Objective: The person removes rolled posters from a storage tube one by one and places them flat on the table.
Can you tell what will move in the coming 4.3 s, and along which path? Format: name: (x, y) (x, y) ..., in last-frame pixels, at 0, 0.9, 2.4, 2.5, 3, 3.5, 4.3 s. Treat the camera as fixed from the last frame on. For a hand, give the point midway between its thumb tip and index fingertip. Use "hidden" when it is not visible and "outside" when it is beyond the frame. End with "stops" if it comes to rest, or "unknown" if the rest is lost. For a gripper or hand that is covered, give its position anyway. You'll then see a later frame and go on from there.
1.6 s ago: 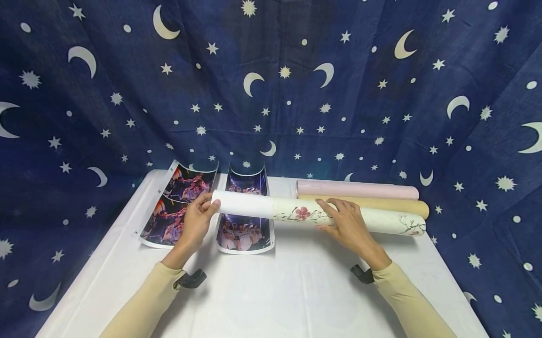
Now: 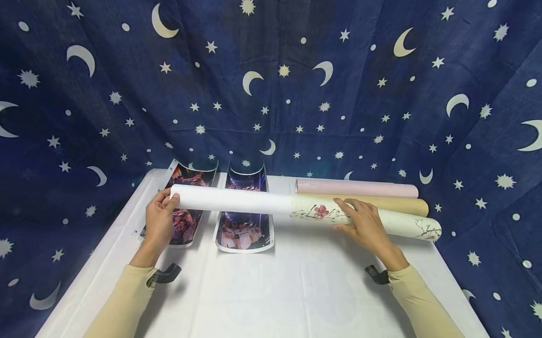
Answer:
white floral storage tube: (367, 218) (369, 227) (362, 205) stops
World Champions poster: (236, 201) (227, 194) (233, 200) (235, 201) (248, 200) (279, 193) (286, 197)
left hand: (177, 191) (165, 186) (174, 191) (174, 191) (189, 186) (229, 178) (227, 178)
right hand: (338, 214) (339, 224) (337, 203) (336, 203) (339, 193) (313, 205) (309, 208)

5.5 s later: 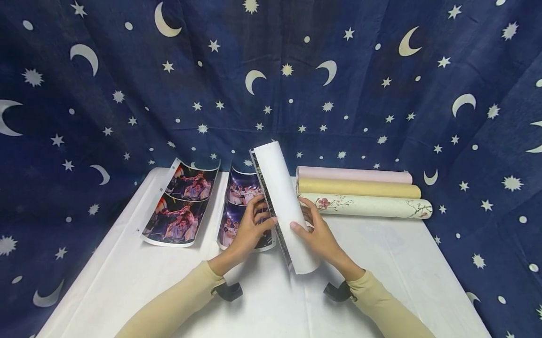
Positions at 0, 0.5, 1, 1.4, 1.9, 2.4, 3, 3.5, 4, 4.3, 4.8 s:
World Champions poster: (285, 207) (284, 207) (281, 203) (277, 203) (277, 207) (277, 211) (278, 199) (250, 169) (258, 169) (267, 171) (281, 177)
left hand: (271, 207) (264, 205) (254, 201) (246, 197) (245, 202) (245, 208) (241, 201) (220, 185) (227, 189) (237, 194) (238, 203)
right hand: (297, 211) (301, 211) (305, 211) (313, 208) (309, 216) (316, 218) (325, 206) (323, 205) (299, 212) (307, 202) (331, 190)

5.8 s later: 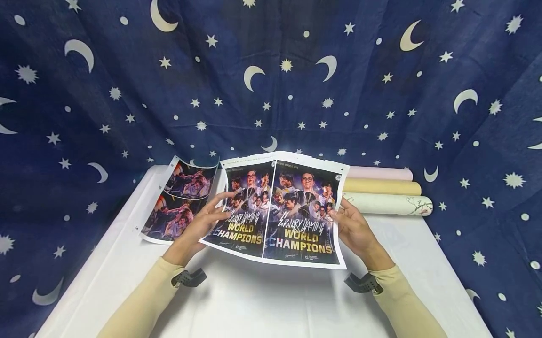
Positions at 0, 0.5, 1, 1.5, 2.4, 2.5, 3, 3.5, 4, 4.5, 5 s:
World Champions poster: (270, 207) (279, 214) (276, 217) (279, 220) (286, 224) (284, 222) (287, 223) (291, 229) (302, 216) (317, 217) (337, 227)
left hand: (234, 205) (231, 208) (228, 208) (224, 205) (231, 209) (230, 209) (234, 211) (241, 215) (249, 208) (267, 214) (287, 221)
right hand: (331, 202) (339, 200) (331, 216) (338, 215) (342, 214) (344, 213) (341, 212) (343, 215) (357, 207) (373, 215) (389, 229)

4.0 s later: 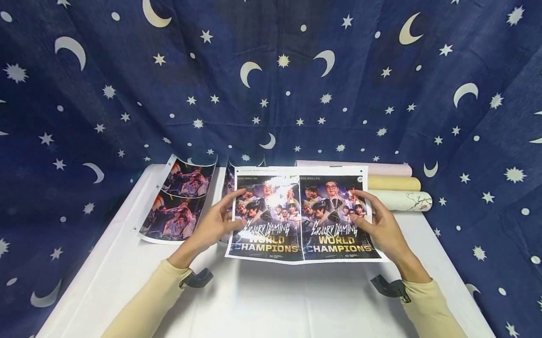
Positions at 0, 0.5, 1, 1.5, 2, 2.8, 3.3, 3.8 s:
World Champions poster: (301, 214) (316, 215) (336, 225) (348, 232) (355, 239) stops
left hand: (247, 207) (266, 213) (286, 219) (302, 229) (313, 238) (313, 241) (314, 233) (313, 231)
right hand: (357, 204) (373, 212) (388, 226) (396, 232) (402, 238) (399, 241) (405, 229) (385, 218)

